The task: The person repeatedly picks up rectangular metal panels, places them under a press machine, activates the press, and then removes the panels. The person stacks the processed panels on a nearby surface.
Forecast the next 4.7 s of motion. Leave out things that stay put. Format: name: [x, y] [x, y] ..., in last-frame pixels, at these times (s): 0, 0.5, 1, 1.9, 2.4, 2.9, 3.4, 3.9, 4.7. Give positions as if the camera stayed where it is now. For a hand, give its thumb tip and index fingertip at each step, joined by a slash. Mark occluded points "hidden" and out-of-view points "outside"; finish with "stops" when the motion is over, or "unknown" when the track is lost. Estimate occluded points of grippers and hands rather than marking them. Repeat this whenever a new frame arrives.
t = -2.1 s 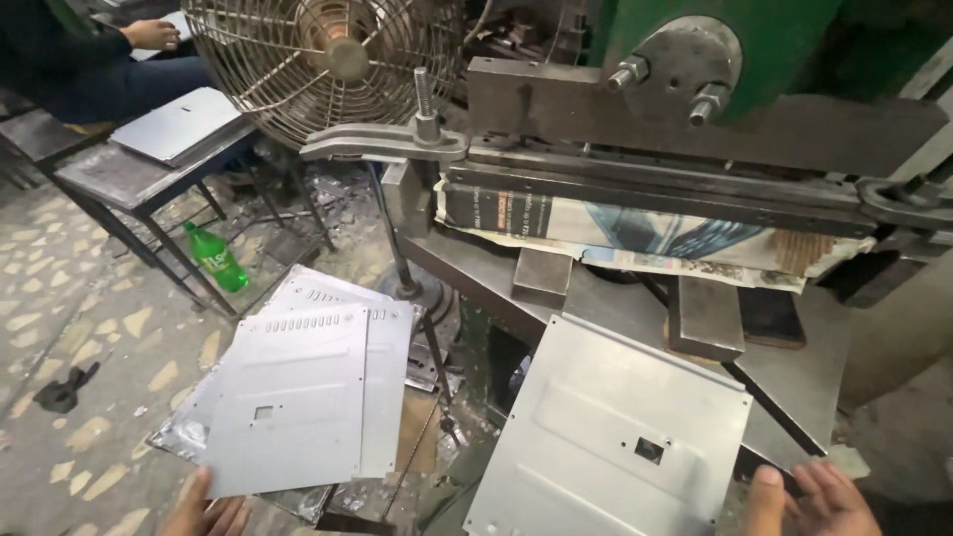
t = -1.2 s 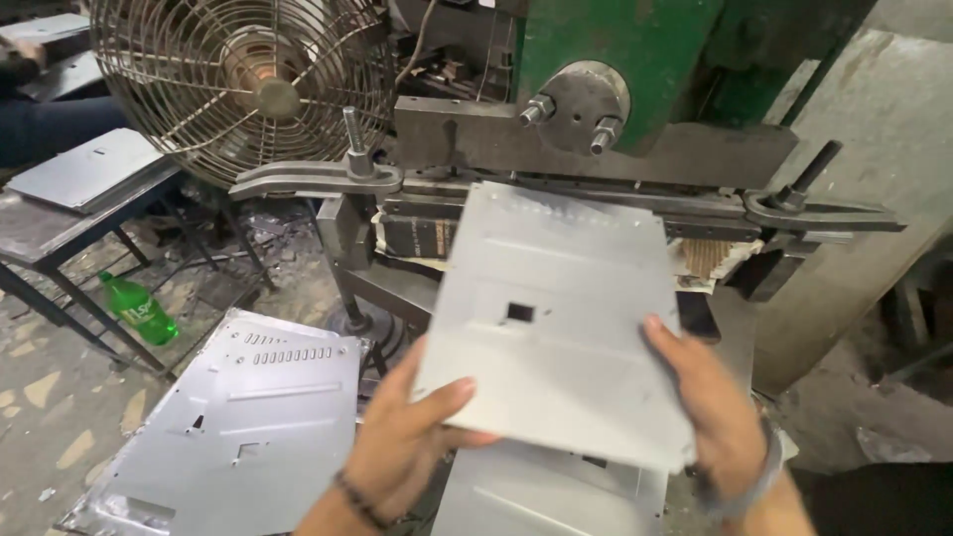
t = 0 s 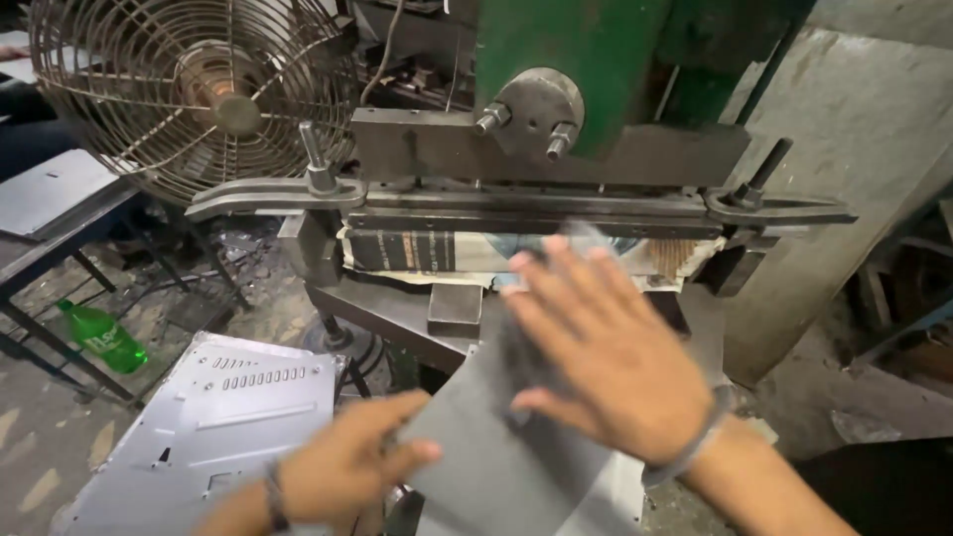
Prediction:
gray vented metal panel: [521, 424] [525, 345] [553, 294] [560, 296] [533, 480] stops
gray vented metal panel: [246, 447] [246, 447] [246, 447] [246, 447] [246, 447] [392, 378] [499, 328] [554, 301] [553, 352]
left hand: [446, 440]/[458, 402] [444, 300]/[409, 269] [469, 271]/[462, 279] [473, 285]/[474, 288] [322, 333]/[304, 324] unknown
right hand: [534, 375]/[536, 280] [611, 319]/[591, 323] [628, 270]/[611, 278] [636, 277]/[619, 284] [712, 370]/[713, 370] [688, 426]/[670, 421] [601, 327]/[571, 346] [638, 308]/[619, 316] [561, 329]/[573, 255]

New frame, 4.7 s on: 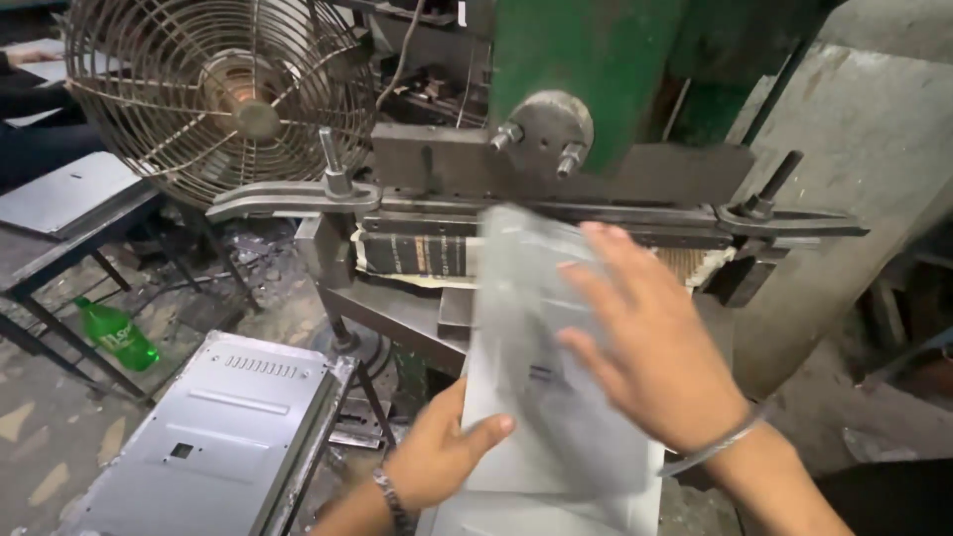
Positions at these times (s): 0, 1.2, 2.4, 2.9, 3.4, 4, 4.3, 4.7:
gray vented metal panel: [563, 362] [555, 310] [558, 473] stops
gray vented metal panel: [213, 442] [213, 442] [213, 442] [304, 418] [403, 392] [556, 313] [561, 312] [557, 341]
left hand: [508, 406]/[506, 370] [491, 276]/[471, 300] [346, 353]/[329, 337] unknown
right hand: [571, 338]/[584, 264] [633, 274]/[617, 287] [725, 367]/[715, 376] [690, 422]/[674, 431] [538, 393]/[517, 376] [634, 285]/[623, 288] [634, 284]/[620, 288] [549, 307]/[556, 238]

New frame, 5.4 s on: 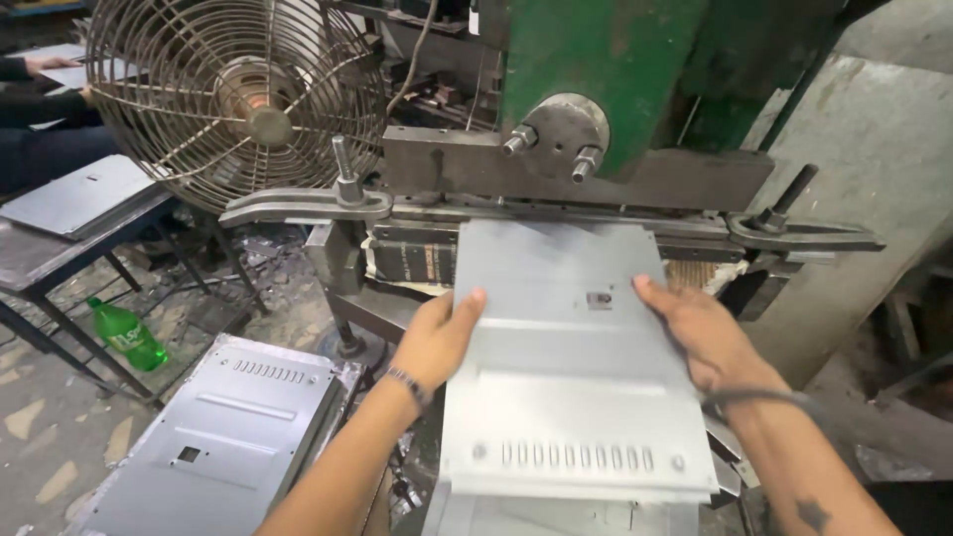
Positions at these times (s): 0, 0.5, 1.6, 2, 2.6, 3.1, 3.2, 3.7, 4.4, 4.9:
gray vented metal panel: [569, 345] [580, 319] [571, 384] [569, 494] stops
gray vented metal panel: [223, 447] [223, 447] [223, 447] [227, 455] [162, 379] [547, 341] [569, 317] [577, 317] [582, 320] [525, 491]
left hand: [482, 295]/[458, 290] [493, 266]/[501, 284] [470, 344]/[470, 342] [262, 484]/[244, 466] outside/[95, 520] [449, 326]/[467, 323] [473, 299]/[475, 294] [480, 300]/[485, 304] [492, 338]/[504, 339] [430, 448]/[438, 413]
right hand: [639, 283]/[623, 290] [643, 263]/[631, 279] [662, 362]/[655, 363] [709, 393]/[698, 395] [522, 405]/[485, 415] [638, 347]/[630, 329] [659, 310]/[646, 308] [656, 304]/[681, 310] [657, 309]/[642, 318] [537, 494]/[564, 461]

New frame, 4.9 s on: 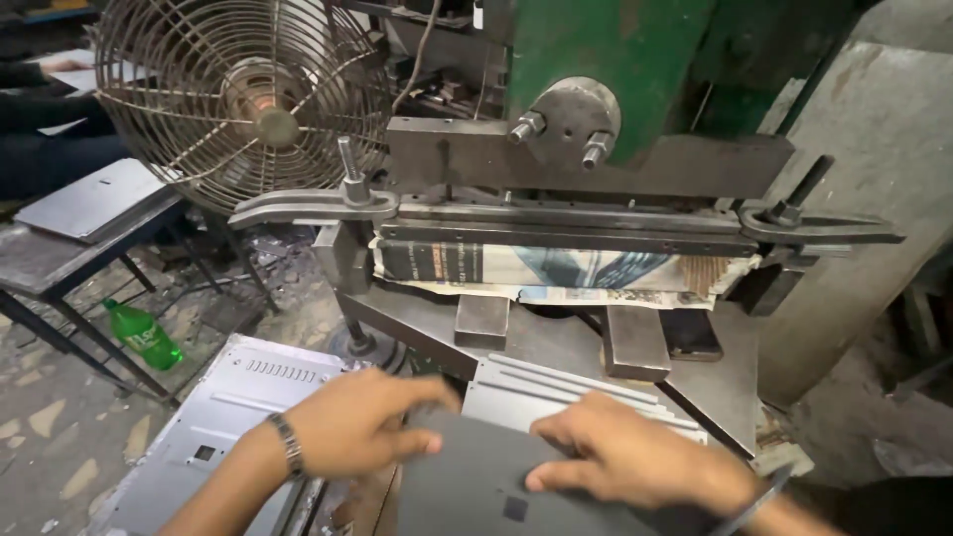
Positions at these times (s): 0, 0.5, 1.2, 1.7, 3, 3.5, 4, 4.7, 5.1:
gray vented metal panel: [529, 491] [589, 313] [588, 314] [580, 327] [579, 498] stops
gray vented metal panel: [235, 444] [235, 444] [235, 444] [235, 444] hidden [559, 424] [594, 327] [590, 334] [571, 450]
left hand: [435, 447]/[442, 412] [506, 294]/[499, 295] [507, 289]/[507, 288] [493, 312]/[495, 310] unknown
right hand: [542, 493]/[569, 459] [661, 283]/[642, 294] [659, 281]/[640, 293] [663, 299]/[652, 307] [529, 497]/[520, 499] [628, 428]/[613, 427] [660, 320]/[653, 337] [654, 330]/[654, 346] [534, 446]/[531, 368]

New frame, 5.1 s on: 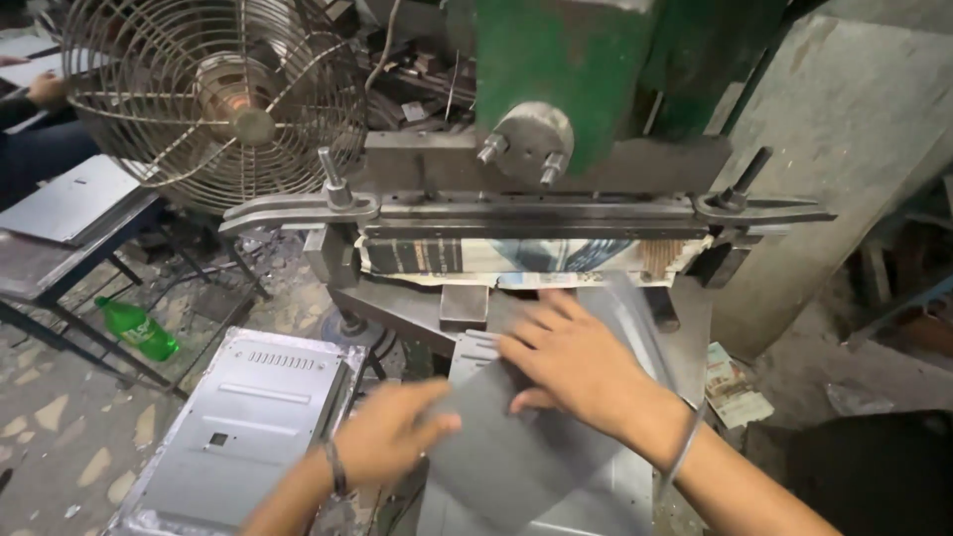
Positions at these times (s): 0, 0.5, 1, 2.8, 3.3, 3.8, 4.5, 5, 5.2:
gray vented metal panel: [539, 417] [550, 309] [550, 300] [520, 456] stops
gray vented metal panel: [247, 433] [247, 433] [247, 433] hidden [186, 367] [470, 362] [526, 307] [527, 302] [509, 374]
left hand: [464, 427]/[461, 394] [483, 292]/[470, 288] [480, 277]/[474, 282] unknown
right hand: [510, 413]/[505, 343] [620, 276]/[615, 289] [616, 265]/[611, 278] [578, 375]/[569, 382] [458, 392]/[437, 409] [567, 343]/[564, 341] [607, 288]/[601, 298] [605, 286]/[629, 265] [527, 338]/[527, 273]

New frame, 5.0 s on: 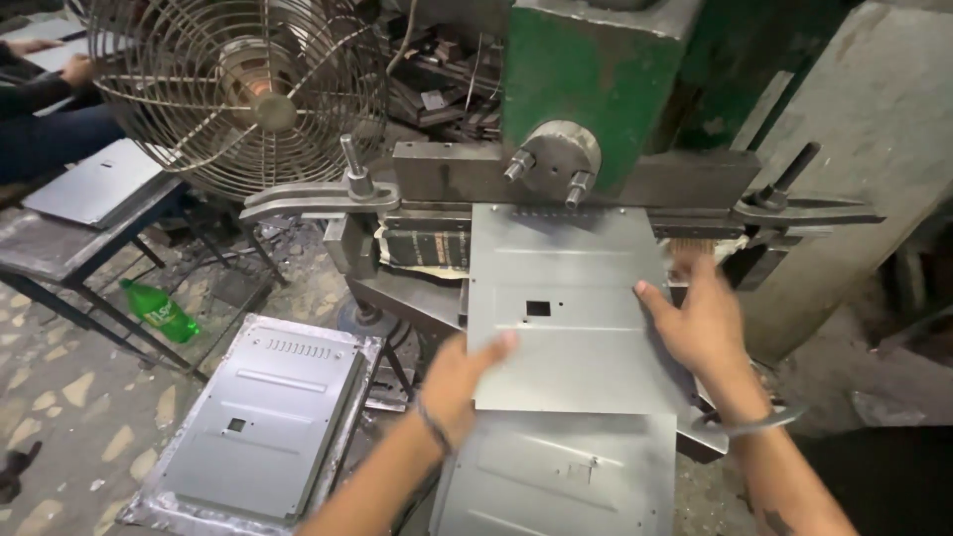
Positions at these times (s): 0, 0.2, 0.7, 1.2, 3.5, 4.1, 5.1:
gray vented metal panel: [569, 302] [560, 379] [543, 409] [566, 297] [552, 444] stops
gray vented metal panel: [265, 421] [265, 421] [265, 421] [265, 421] [326, 360] [566, 305] [573, 423]
left hand: [507, 341]/[508, 335] [492, 426]/[499, 402] [465, 329]/[420, 277] [492, 276]/[489, 286] unknown
right hand: [635, 287]/[660, 265] [558, 338]/[561, 271] [592, 377]/[594, 379] [656, 286]/[649, 290] [482, 373]/[443, 369] [636, 296]/[620, 306] [539, 408]/[530, 354]

